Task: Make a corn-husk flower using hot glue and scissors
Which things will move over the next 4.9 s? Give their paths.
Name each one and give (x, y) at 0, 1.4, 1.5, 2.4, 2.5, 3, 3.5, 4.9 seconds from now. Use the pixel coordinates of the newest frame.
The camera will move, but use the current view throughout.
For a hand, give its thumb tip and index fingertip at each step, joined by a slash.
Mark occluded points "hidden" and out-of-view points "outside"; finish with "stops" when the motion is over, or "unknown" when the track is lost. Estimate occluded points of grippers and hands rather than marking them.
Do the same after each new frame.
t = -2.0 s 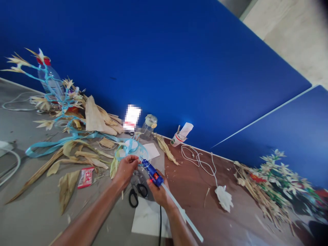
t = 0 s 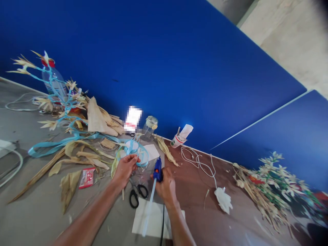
blue hot glue gun: (158, 170) (150, 176) stops
thin stem with light blue ribbon: (139, 159) (142, 162) (144, 163) (148, 161) stops
left hand: (140, 155)/(138, 158) (143, 158)/(141, 157) (143, 158)/(140, 155) (147, 162)/(145, 164) (149, 164)/(146, 165) (146, 161)/(148, 165) (149, 166)/(145, 172) (145, 164)/(142, 171)
right hand: (155, 174)/(158, 176) (154, 169)/(151, 167) (151, 165)/(149, 164) (150, 157)/(151, 159) (152, 156)/(153, 158) (152, 157)/(153, 158) (150, 158)/(150, 159) (151, 161)/(154, 160)

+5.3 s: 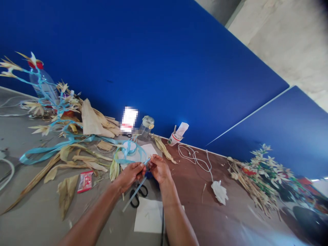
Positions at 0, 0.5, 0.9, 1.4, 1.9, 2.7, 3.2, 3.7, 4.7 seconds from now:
blue hot glue gun: (149, 175) (149, 175) (149, 175) (149, 175) (149, 175) (158, 177) (170, 180) (168, 178) (166, 179)
thin stem with light blue ribbon: (147, 163) (147, 163) (145, 163) (144, 164) (141, 163) (139, 161) (142, 164) stops
left hand: (146, 164)/(145, 172) (146, 166)/(145, 173) (144, 164)/(142, 169) (142, 161)/(140, 167) (141, 159)/(140, 165) (141, 159)/(139, 165) (143, 161)/(142, 168) (146, 164)/(144, 170) (144, 162)/(142, 169)
right hand: (151, 158)/(153, 157) (150, 157)/(152, 158) (150, 156)/(150, 157) (152, 154)/(151, 154) (155, 162)/(153, 160) (157, 180)/(157, 173) (167, 178)/(157, 173) (165, 177)/(154, 176) (161, 179)/(153, 178)

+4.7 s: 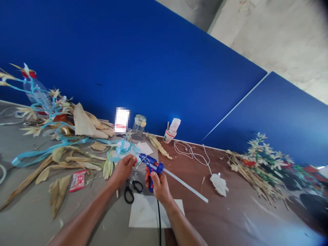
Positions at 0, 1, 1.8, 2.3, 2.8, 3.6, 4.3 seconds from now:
right hand: (152, 170)/(145, 172) (149, 173)/(143, 178) (147, 174)/(142, 179) unknown

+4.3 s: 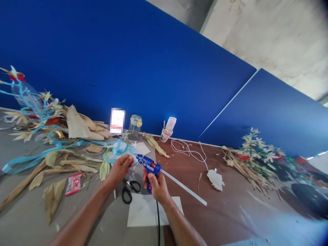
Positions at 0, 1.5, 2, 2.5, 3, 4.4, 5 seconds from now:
blue hot glue gun: (150, 166) (151, 164) (146, 167) (143, 172) stops
thin stem with light blue ribbon: (134, 160) (133, 160) (136, 160) (142, 161) (141, 159) (139, 162) (140, 162)
left hand: (134, 157)/(133, 164) (133, 156)/(133, 162) (137, 159)/(135, 165) (141, 165)/(138, 173) (141, 165)/(138, 172) (136, 164)/(136, 170) (139, 167)/(136, 173)
right hand: (150, 172)/(144, 172) (151, 171)/(151, 164) (147, 173)/(149, 167) (144, 158)/(142, 162) (142, 159)/(144, 159) (141, 155)/(144, 159) (143, 159)/(142, 158)

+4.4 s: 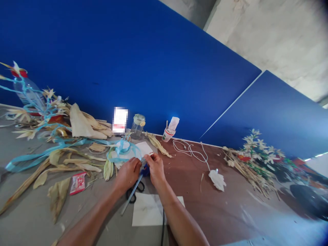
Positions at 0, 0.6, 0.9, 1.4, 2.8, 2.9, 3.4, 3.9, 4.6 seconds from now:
left hand: (141, 164)/(140, 169) (144, 166)/(141, 173) (143, 166)/(140, 173) (142, 165)/(140, 172) (139, 163)/(139, 170) (139, 163)/(139, 169) (142, 165)/(140, 171) (143, 166)/(142, 171) (138, 155)/(138, 157)
right hand: (145, 155)/(148, 159) (147, 159)/(146, 157) (148, 159)/(146, 156) (147, 157)/(148, 148) (145, 155)/(147, 159) (146, 155)/(147, 158) (146, 156)/(147, 159) (146, 156)/(148, 159) (146, 156)/(149, 157)

